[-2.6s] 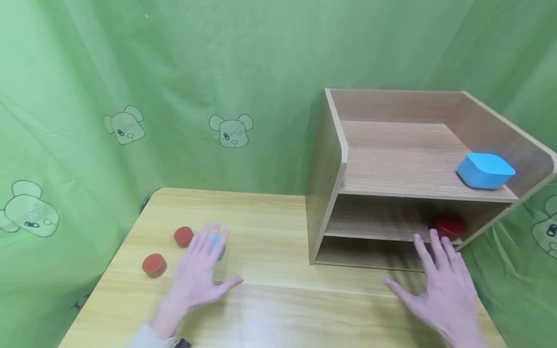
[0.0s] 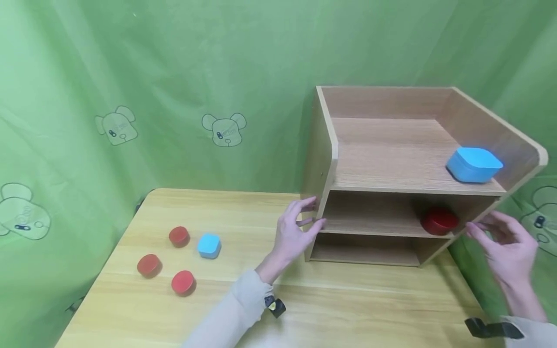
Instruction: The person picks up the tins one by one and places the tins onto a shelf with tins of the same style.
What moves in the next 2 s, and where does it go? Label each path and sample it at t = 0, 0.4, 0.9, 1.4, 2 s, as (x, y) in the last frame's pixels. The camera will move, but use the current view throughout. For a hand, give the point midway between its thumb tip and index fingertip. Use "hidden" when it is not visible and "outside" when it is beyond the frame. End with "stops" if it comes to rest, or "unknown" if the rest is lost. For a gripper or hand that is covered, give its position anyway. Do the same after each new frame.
wooden shelf unit: (402, 181) (401, 180) (401, 181) (393, 182) (381, 183)
left hand: (333, 209) (332, 209) (334, 210) (325, 210) (316, 211)
right hand: (484, 219) (483, 219) (485, 219) (477, 222) (467, 222)

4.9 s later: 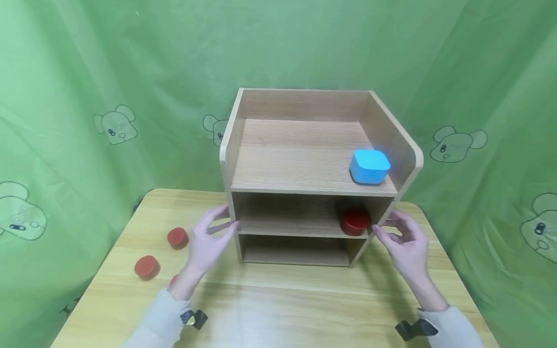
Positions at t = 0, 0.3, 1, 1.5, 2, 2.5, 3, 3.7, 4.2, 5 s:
round red tin: (175, 281) (175, 281) (175, 281) (175, 281) (175, 281) (182, 286) (191, 284) (213, 286) (235, 285) (272, 278)
left hand: (247, 215) (240, 222) (217, 247) (205, 267) (203, 280) (200, 282) (209, 280) (232, 283) (253, 281) (290, 275)

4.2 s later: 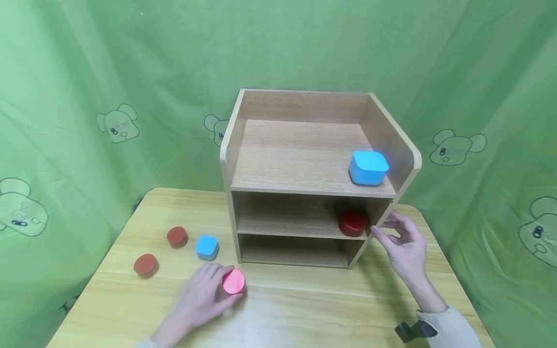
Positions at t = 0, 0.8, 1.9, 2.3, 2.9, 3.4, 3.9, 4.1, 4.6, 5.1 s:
round red tin: (233, 282) (271, 277) (309, 248) (317, 238) (323, 232) (327, 227) stops
left hand: (251, 280) (289, 276) (325, 247) (333, 238) (339, 231) (342, 224) (341, 221) (342, 220) (335, 222) (324, 235)

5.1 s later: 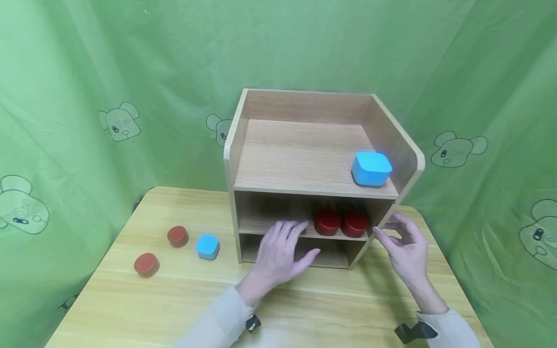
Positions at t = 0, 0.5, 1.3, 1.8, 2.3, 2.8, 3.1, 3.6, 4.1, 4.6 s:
left hand: (326, 235) (307, 252) (263, 270) (233, 263) (220, 252) (222, 245) stops

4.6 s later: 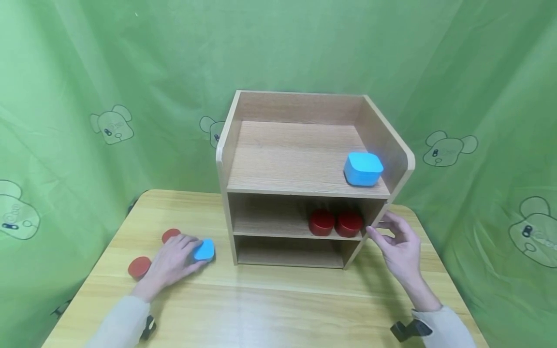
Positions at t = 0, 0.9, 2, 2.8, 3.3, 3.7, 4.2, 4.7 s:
square blue tin: (204, 251) (214, 257) (234, 261) (253, 251) (266, 232) (283, 223) (296, 213) (316, 196)
left hand: (219, 251) (229, 257) (249, 260) (266, 249) (279, 235) (296, 225) (308, 216) (328, 200)

